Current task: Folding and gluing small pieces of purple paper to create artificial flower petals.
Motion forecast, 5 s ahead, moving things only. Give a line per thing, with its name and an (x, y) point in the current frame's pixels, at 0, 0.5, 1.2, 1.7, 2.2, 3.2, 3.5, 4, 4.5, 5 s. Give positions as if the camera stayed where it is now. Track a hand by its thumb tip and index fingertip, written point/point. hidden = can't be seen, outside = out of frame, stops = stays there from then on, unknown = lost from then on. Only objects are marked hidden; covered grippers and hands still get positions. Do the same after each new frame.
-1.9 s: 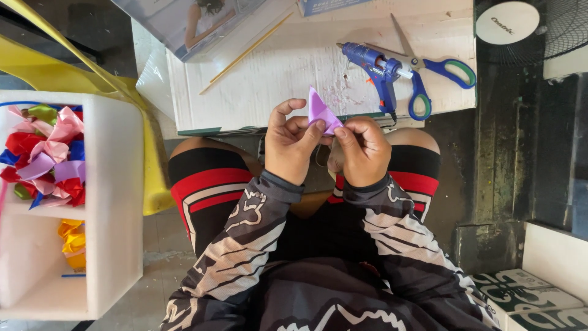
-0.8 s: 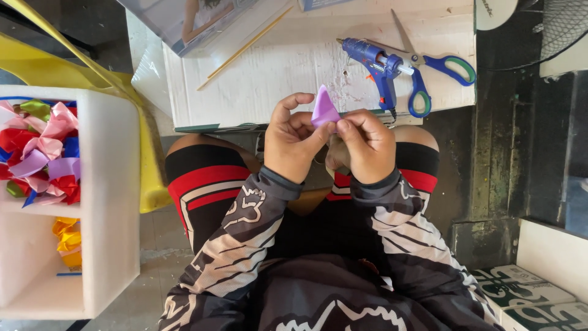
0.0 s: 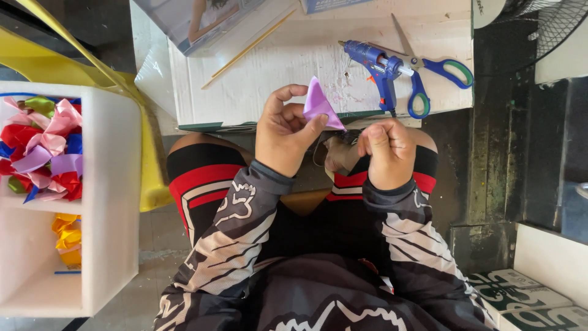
purple folded ribbon petal: (319, 105) (295, 90) (307, 106) (310, 105) (317, 101) (301, 97) (306, 99) (307, 102) stops
blue and green handled scissors: (414, 62) (414, 62) (414, 62) (414, 62) (417, 64) (340, 207) (334, 207) (332, 201) (338, 198) (342, 185)
left hand: (325, 117)/(306, 91) (303, 102)/(281, 74) (304, 117)/(297, 83) (305, 119)/(298, 85) (308, 114)/(295, 86) (305, 117)/(280, 102) (310, 120)/(282, 106) (312, 123)/(285, 109) (313, 124)/(284, 109) (314, 127)/(284, 104)
right hand: (375, 124)/(365, 137) (352, 145)/(350, 153) (414, 135)/(409, 133) (433, 128)/(440, 123) (435, 99)/(454, 71) (323, 252)/(320, 214) (323, 252)/(316, 221) (321, 246)/(315, 222) (333, 263)/(317, 209) (332, 246)/(323, 197)

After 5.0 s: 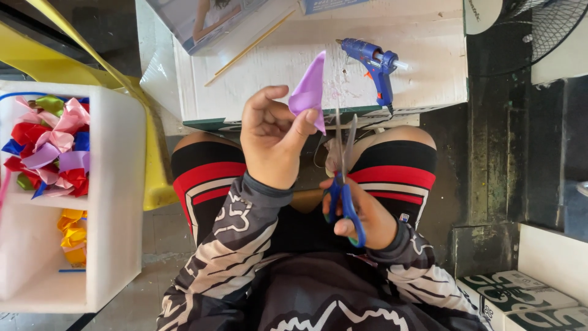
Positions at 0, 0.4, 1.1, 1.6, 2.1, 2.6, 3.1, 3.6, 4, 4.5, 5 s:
purple folded ribbon petal: (310, 92) (303, 88) (310, 89) (316, 97) (309, 95) (308, 94) (314, 93) (330, 102) (335, 106) (338, 106) (340, 106)
blue and green handled scissors: (342, 173) (373, 168) (343, 196) (333, 171) (357, 160) (461, 79) (418, 65) stops
left hand: (313, 113)/(284, 92) (308, 107)/(279, 84) (311, 109)/(285, 86) (317, 117)/(287, 93) (312, 116)/(281, 93) (311, 114)/(286, 94) (316, 112)/(295, 95) (331, 121)/(312, 102) (333, 126)/(313, 101) (334, 124)/(318, 96) (335, 126)/(319, 99)
right hand: (332, 233)/(323, 188) (341, 207)/(352, 168) (343, 254)/(323, 203) (319, 222)/(317, 180) (329, 214)/(332, 162) (411, 120)/(445, 94) (422, 98)/(446, 64) (343, 130)/(336, 129) (346, 128)/(349, 128) (345, 123)/(352, 122) (347, 121)/(346, 125)

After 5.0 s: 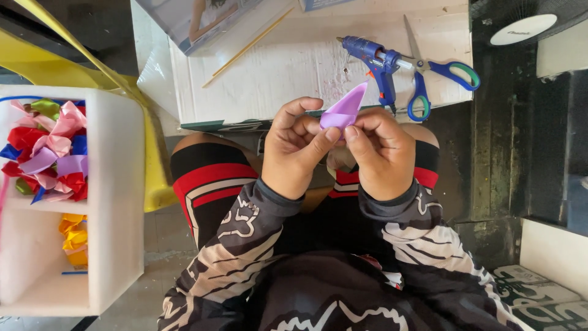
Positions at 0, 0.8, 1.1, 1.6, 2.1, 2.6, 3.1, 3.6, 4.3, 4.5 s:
purple folded ribbon petal: (342, 111) (325, 109) (335, 121) (339, 142) (335, 141) (331, 137) (330, 136) (326, 132) (333, 138) (334, 135)
left hand: (337, 132)/(320, 103) (322, 128)/(304, 107) (330, 140)/(314, 116) (329, 133)/(336, 131) (336, 130)/(341, 135) (326, 122)/(337, 127) (321, 122)/(332, 121) (313, 120)/(323, 111) (330, 132)/(336, 126) (337, 140)/(337, 124)
right hand: (349, 126)/(349, 131) (377, 117)/(375, 127) (372, 102)/(362, 93) (341, 108)/(339, 109) (338, 106)/(337, 109) (347, 124)/(344, 125) (351, 131)/(341, 127) (339, 143)/(343, 130) (343, 142)/(346, 148) (343, 141)/(347, 146)

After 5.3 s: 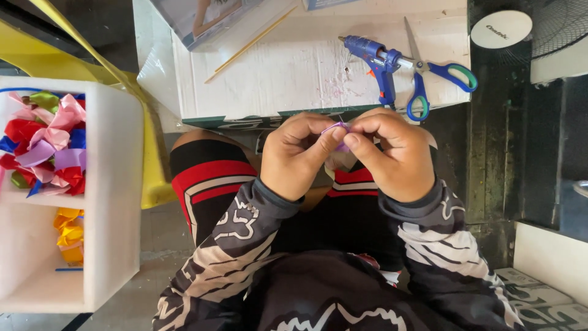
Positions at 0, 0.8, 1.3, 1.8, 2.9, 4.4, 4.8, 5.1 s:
purple folded ribbon petal: (338, 136) (339, 143) (342, 142) (323, 135) (320, 134) (328, 135) stops
blue and green handled scissors: (420, 65) (420, 65) (420, 65) (420, 65) (438, 77) (376, 122) (351, 146) (351, 143)
left hand: (342, 130)/(339, 131) (337, 136)/(342, 137) (337, 132)/(338, 131) (321, 127)/(320, 131) (320, 127)/(323, 132) (334, 124)/(332, 127) stops
right hand: (345, 137)/(350, 135) (349, 136)/(350, 144) (356, 141)/(356, 148) (433, 96)/(419, 103) (422, 120)/(442, 87) (356, 187)/(364, 133) (350, 211)/(348, 144) (345, 198)/(349, 146)

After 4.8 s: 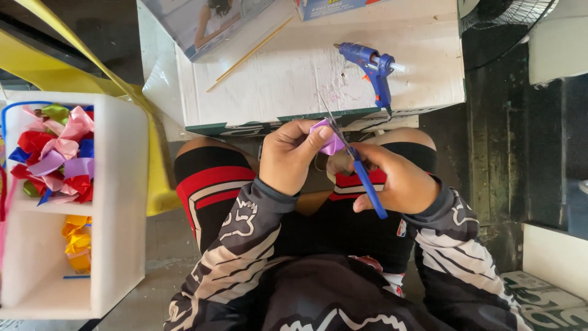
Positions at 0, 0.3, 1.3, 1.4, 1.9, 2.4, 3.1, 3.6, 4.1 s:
blue and green handled scissors: (347, 147) (347, 144) (353, 142) (349, 147) (345, 147) (357, 134) (347, 150) (346, 144) (344, 150)
right hand: (349, 211)/(345, 146) (343, 198)/(347, 148) (348, 200)/(349, 143) (348, 202)/(347, 146) (345, 203)/(343, 153) (349, 190)/(352, 148) (348, 211)/(341, 164) (343, 192)/(346, 158) (339, 202)/(341, 161)

